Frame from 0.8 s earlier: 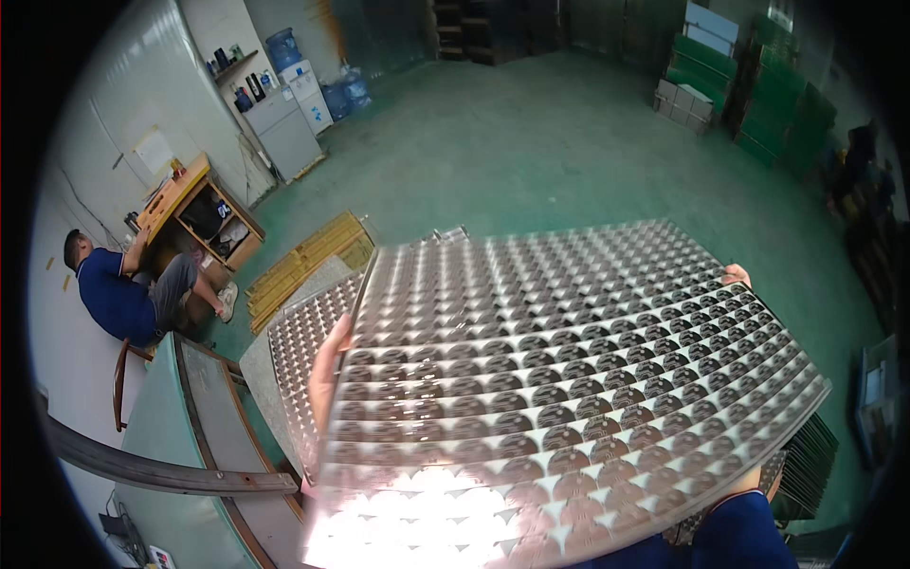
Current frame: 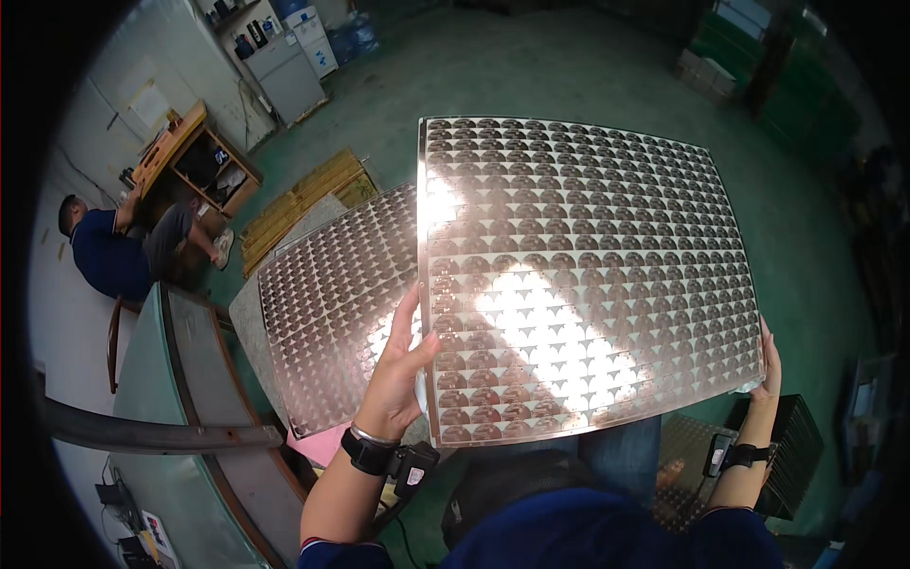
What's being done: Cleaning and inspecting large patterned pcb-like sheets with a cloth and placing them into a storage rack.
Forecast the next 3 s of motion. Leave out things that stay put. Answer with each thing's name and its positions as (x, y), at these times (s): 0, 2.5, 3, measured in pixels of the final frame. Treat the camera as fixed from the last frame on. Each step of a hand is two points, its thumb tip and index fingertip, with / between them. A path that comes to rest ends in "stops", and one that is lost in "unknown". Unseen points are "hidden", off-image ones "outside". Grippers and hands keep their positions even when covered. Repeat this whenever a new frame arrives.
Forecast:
patterned copper PCB sheet: (586, 270) (700, 478) (688, 486)
patterned copper PCB sheet: (341, 306) (445, 275) (473, 275)
left hand: (440, 338)/(423, 290) (433, 339)/(431, 323) (445, 336)/(445, 324)
right hand: (770, 329)/(752, 310) (727, 512)/(720, 520) (704, 527)/(704, 533)

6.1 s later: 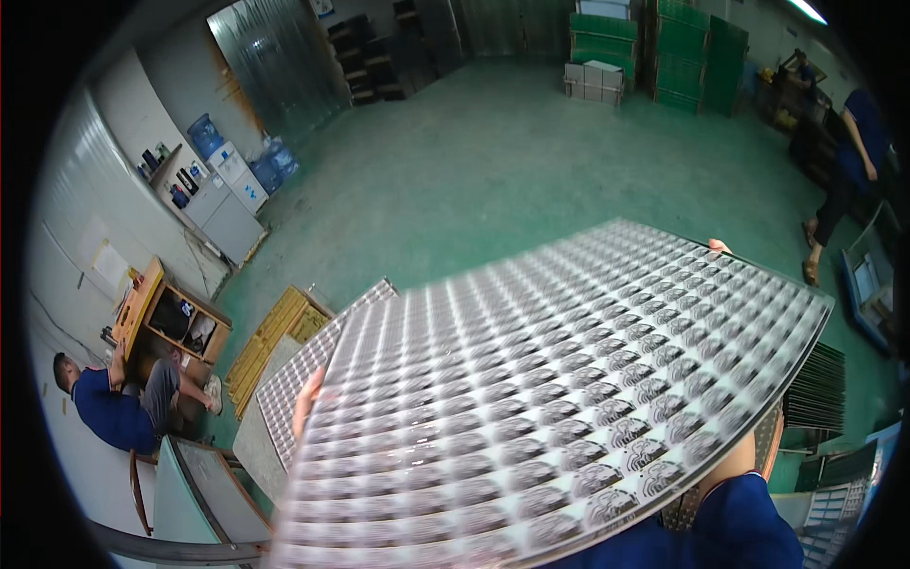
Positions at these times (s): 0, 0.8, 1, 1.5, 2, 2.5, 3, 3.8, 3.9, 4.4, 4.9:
patterned copper PCB sheet: (533, 398) (506, 336) (515, 325) (518, 291) (568, 257) (764, 287) (719, 454) (660, 442) stops
patterned copper PCB sheet: (296, 384) (296, 384) (296, 384) (296, 384) (296, 384) (296, 384) (375, 399) (360, 403) (357, 404) (394, 379) (530, 335)
white wiping cloth: hidden (409, 481) (407, 481) (397, 468) (388, 456) (380, 444) (335, 511) (334, 520) (333, 522) (332, 528) (409, 460)
white wiping cloth: hidden hidden hidden hidden hidden hidden hidden (521, 398) (513, 400) (623, 363) (726, 379)
left hand: (325, 392)/(336, 373) (403, 433)/(399, 407) (397, 438)/(390, 410) (361, 446)/(347, 424) (354, 400)/(343, 379) (369, 391)/(370, 373) (311, 471)/(309, 460) (322, 503)/(321, 494) (319, 504)/(315, 495) (299, 487)/(298, 476) (402, 397)/(419, 392)
right hand: (705, 257)/(687, 262) (745, 329)/(727, 313) (732, 340)/(721, 323) (713, 348)/(697, 330) (729, 336)/(715, 337) (816, 378)/(808, 389) (761, 471)/(767, 479) (496, 366)/(488, 363) (485, 368)/(479, 368) (613, 320)/(598, 318) (731, 337)/(716, 327)

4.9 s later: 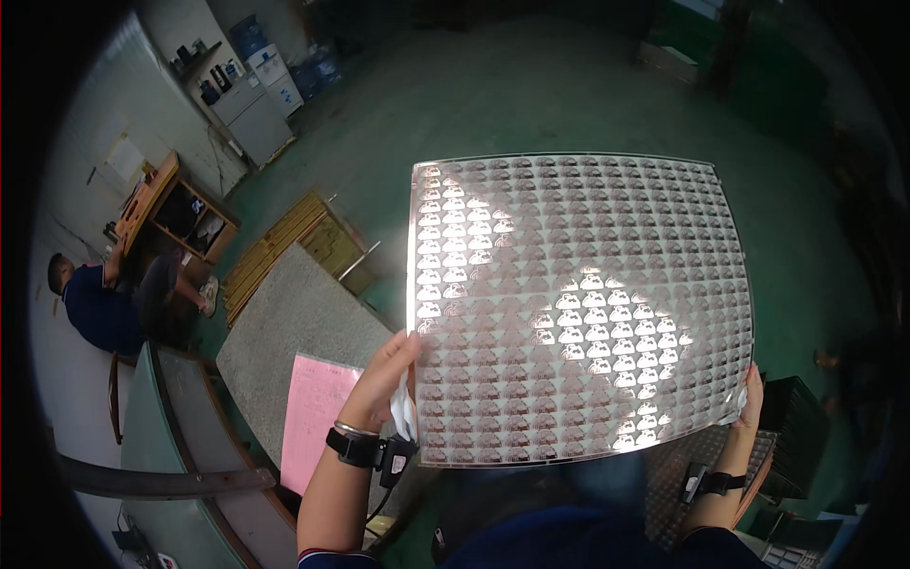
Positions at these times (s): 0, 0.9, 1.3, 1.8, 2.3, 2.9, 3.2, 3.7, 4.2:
patterned copper PCB sheet: (583, 306) (644, 335) (764, 306) (749, 409) (748, 393) (746, 406) (742, 377) (733, 352) (808, 372)
white wiping cloth: (404, 410) (444, 430) (475, 399) (511, 361) (542, 326) (565, 271) (565, 250) (578, 276) (590, 299)
white wiping cloth: (737, 407) (744, 420) (773, 415) hidden hidden hidden hidden hidden hidden
left hand: (412, 338)/(431, 335) (472, 363)/(482, 352) (478, 297)/(471, 306) (577, 309)/(586, 282) (583, 285)/(587, 262) (599, 252)/(598, 235) (595, 231)/(593, 214) (598, 220)/(596, 206) (615, 262)/(622, 251)
right hand: (754, 367)/(743, 351) (762, 380)/(754, 382) (794, 378)/(791, 374) (806, 417)/(796, 401) (778, 475)/(768, 458) (772, 501)/(768, 477) (746, 494)/(738, 477) (741, 474)/(734, 463) (768, 476)/(769, 468)

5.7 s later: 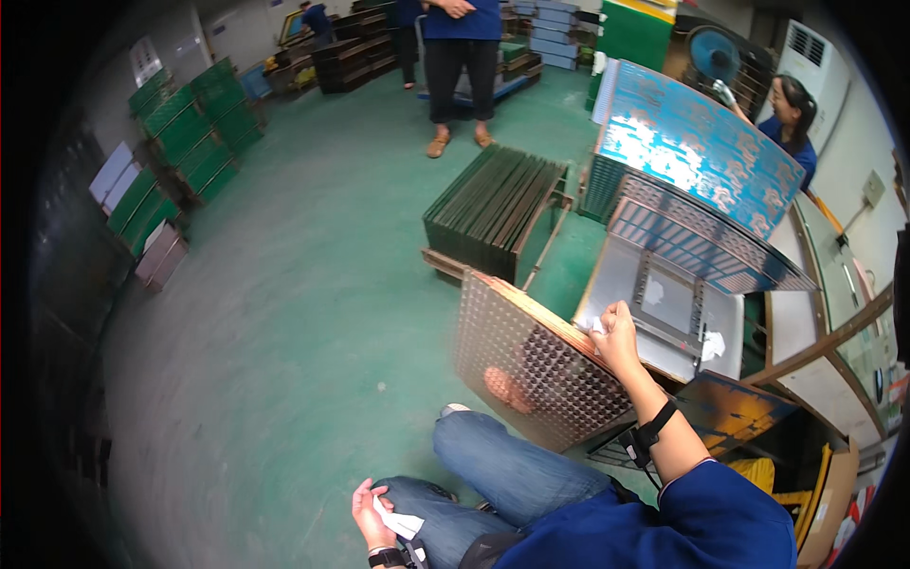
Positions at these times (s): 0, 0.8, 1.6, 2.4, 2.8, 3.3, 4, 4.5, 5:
white wiping cloth: (400, 522) hidden (426, 486) (400, 503) (382, 511) (381, 536) outside (443, 521) (427, 542)
white wiping cloth: (593, 326) (560, 308) (474, 480) (446, 476) (420, 505) (535, 330) (377, 523) (393, 491) (400, 525)
left hand: (364, 488)/(367, 480) (379, 488)/(378, 478) (395, 479)/(392, 470) (391, 516)/(374, 494) (376, 525)/(355, 507) (373, 543)/(359, 529) outside outside outside
right hand: (594, 322)/(605, 325) (558, 310)/(548, 304) (418, 471)/(405, 462) (420, 469)/(408, 466) (383, 495)/(374, 494) (515, 300)/(502, 284) (381, 558)/(358, 539) (386, 513)/(385, 508) (403, 517)/(372, 529)

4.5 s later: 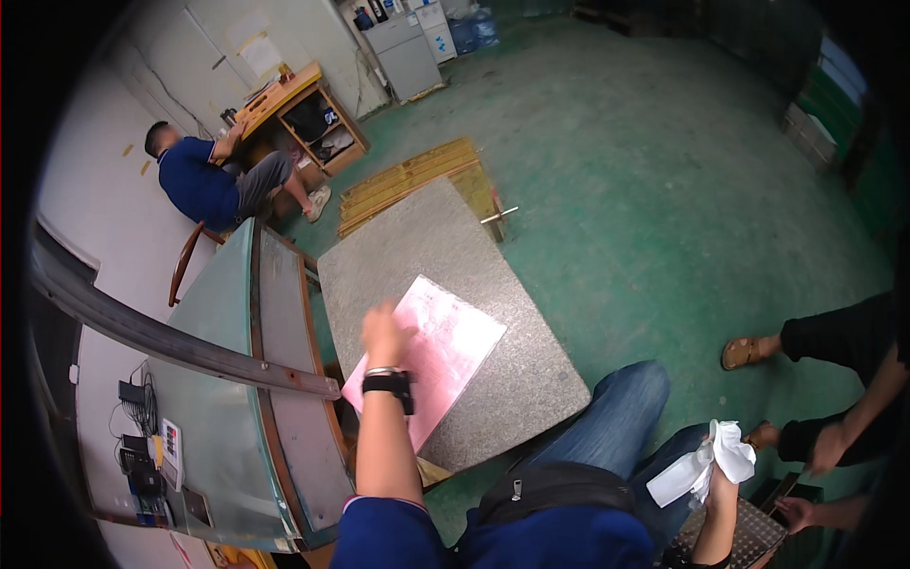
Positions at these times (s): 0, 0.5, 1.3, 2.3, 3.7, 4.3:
white wiping cloth: (680, 478) (661, 450) (707, 567) hidden (716, 472) (709, 477)
white wiping cloth: (731, 451) (689, 434) outside hidden (734, 485) (707, 493)
pink paper in plastic sleeve: (429, 358) (581, 338) (686, 353) (792, 491) stops
left hand: (421, 330)/(400, 303) (522, 318)/(527, 311) (606, 316)/(617, 298) (709, 411)/(712, 410) (711, 485)/(722, 472) (699, 483)/(708, 479)
right hand: (712, 433)/(710, 428) (695, 440)/(692, 402) outside/(740, 557) outside (741, 479)/(751, 465) (709, 500)/(716, 492)

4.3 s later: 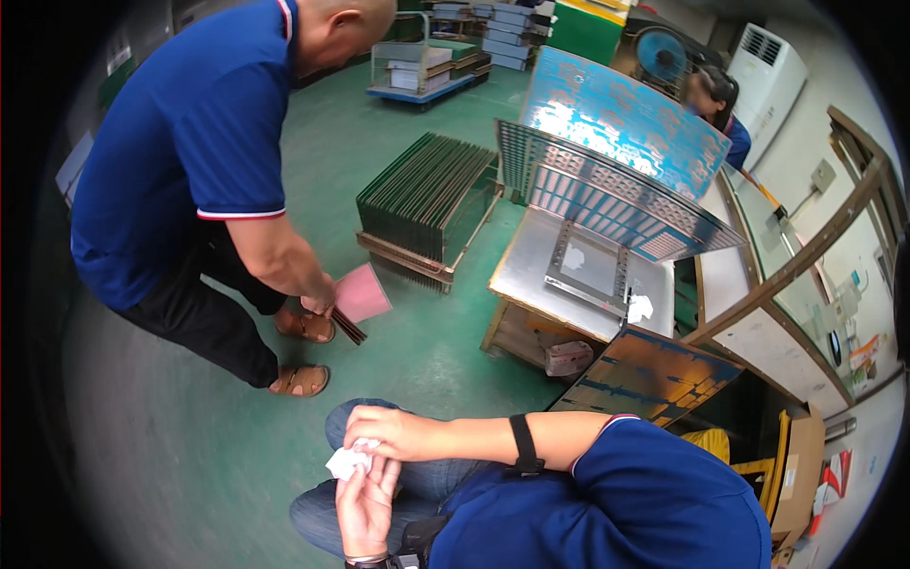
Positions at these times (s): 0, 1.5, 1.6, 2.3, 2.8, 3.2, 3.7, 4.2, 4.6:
white wiping cloth: (346, 462) (591, 323) (577, 322) hidden hidden hidden hidden hidden hidden
white wiping cloth: (363, 451) (600, 281) (588, 283) (485, 368) (498, 369) (514, 366) (547, 396) (552, 383) (561, 415)
pale pink tissue pack: (569, 358) (569, 358) (569, 358) (569, 358) (569, 358) (569, 358) (569, 358) (551, 370) (531, 383)
left hand: (358, 468)/(354, 446) (474, 405)/(484, 394) (490, 406)/(500, 395) (484, 335)/(507, 330) (494, 348)/(506, 334) (507, 368)/(519, 370) (499, 386)/(516, 395) (437, 393)/(448, 392) (521, 380)/(503, 354)
right hand: (365, 452)/(354, 447) (607, 273)/(604, 278) (596, 274)/(594, 280) (469, 355)/(472, 353) (484, 364)/(481, 349) (505, 347)/(505, 326) (545, 379)/(548, 374) (563, 362)/(558, 362) (552, 399)/(542, 398)

